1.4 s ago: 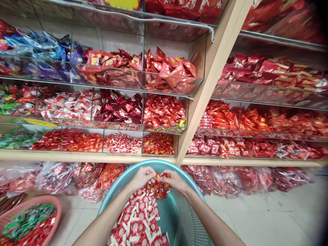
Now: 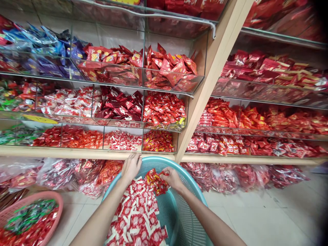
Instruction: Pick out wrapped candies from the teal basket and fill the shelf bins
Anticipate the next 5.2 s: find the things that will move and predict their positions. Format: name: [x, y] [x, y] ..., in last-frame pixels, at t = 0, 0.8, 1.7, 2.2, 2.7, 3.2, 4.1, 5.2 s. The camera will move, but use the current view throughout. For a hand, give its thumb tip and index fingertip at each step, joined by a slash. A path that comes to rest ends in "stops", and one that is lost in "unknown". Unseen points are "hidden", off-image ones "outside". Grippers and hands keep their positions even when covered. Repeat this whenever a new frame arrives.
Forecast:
handful of red-and-gold candies: [164, 175] [161, 173] [162, 185] [159, 181] [160, 183] [163, 181] [158, 183] [160, 182]
right hand: [159, 175]/[162, 173] [163, 174]/[161, 170] [158, 184]/[164, 181] [159, 192]/[160, 177] [157, 180]/[164, 176] [162, 173]/[164, 168] [158, 182]/[154, 175] [168, 202]/[167, 204]

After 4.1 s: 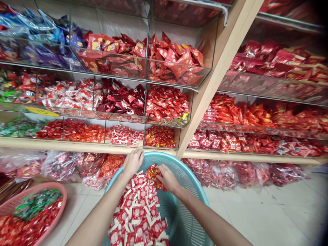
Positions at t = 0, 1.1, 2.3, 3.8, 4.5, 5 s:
right hand: [159, 176]/[155, 169] [168, 196]/[168, 198] [158, 146]/[167, 139] unknown

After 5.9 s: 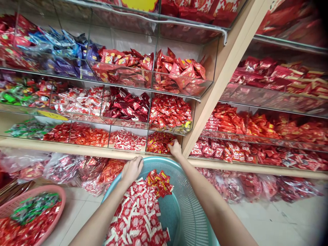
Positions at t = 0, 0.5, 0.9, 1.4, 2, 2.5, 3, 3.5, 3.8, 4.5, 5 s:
handful of red-and-gold candies: [170, 146] [172, 145] [165, 166] [163, 171] [171, 167] [171, 169] [168, 171] [166, 173] [169, 171] [167, 174] [167, 176]
left hand: [143, 161]/[143, 161] [143, 161]/[143, 161] [149, 160]/[152, 159] [159, 166]/[159, 166] [156, 167]/[158, 169] [157, 168]/[160, 169] [162, 171]/[163, 169] [160, 171]/[158, 173] [159, 175]/[158, 177] [163, 169]/[161, 175] [157, 178]/[156, 179]
right hand: [169, 144]/[172, 141] [172, 143]/[174, 142] [166, 167]/[167, 162] [164, 172]/[164, 167] [173, 166]/[173, 163] [172, 167]/[172, 164] [168, 171]/[168, 167] [167, 170]/[168, 167] [169, 170]/[170, 167] [165, 173]/[165, 171] [168, 172]/[168, 171]

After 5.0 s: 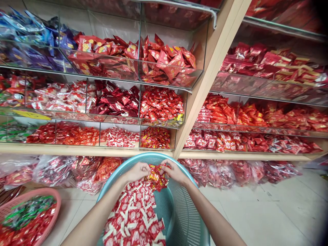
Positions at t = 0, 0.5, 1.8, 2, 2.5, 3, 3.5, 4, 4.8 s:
handful of red-and-gold candies: [161, 170] [159, 173] [157, 176] [157, 176] hidden hidden hidden hidden hidden
left hand: [152, 173]/[151, 174] [152, 179]/[150, 183] [150, 168]/[144, 173] [150, 168]/[145, 173] [138, 155]/[138, 150] [139, 155]/[138, 153] stops
right hand: [161, 166]/[163, 165] [160, 172]/[161, 170] [166, 178]/[167, 174] [163, 167]/[167, 172] [164, 172]/[163, 166] [161, 172]/[162, 169] [159, 172]/[158, 170] [159, 172]/[156, 165] [168, 159]/[161, 165]

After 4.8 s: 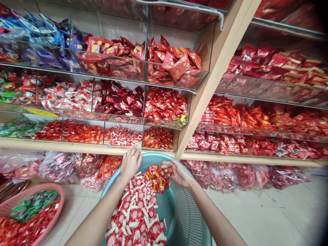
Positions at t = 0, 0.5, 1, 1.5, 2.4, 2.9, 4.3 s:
teal plastic basket: [156, 208] [157, 208] [156, 208] [156, 208] [156, 207] [155, 200] [155, 192]
right hand: [170, 160]/[163, 165] [165, 166]/[165, 165] [165, 169]/[164, 162] [166, 174]/[165, 172] [166, 178]/[165, 170] [161, 136]/[160, 133] [156, 140]/[156, 137]

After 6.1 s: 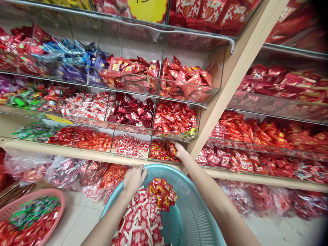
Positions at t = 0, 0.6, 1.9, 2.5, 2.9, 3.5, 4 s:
teal plastic basket: [162, 215] [162, 224] [161, 225] [162, 225] [160, 220] [163, 235] [162, 236]
handful of red-and-gold candies: [173, 148] [167, 178] [166, 181] [168, 178] [170, 177] [166, 183] [159, 186]
right hand: [167, 140]/[166, 141] [161, 181]/[164, 179] [171, 180]/[166, 176] [172, 180]/[170, 175] [164, 177]/[167, 177] [163, 178]/[164, 180] [156, 176]/[158, 179]

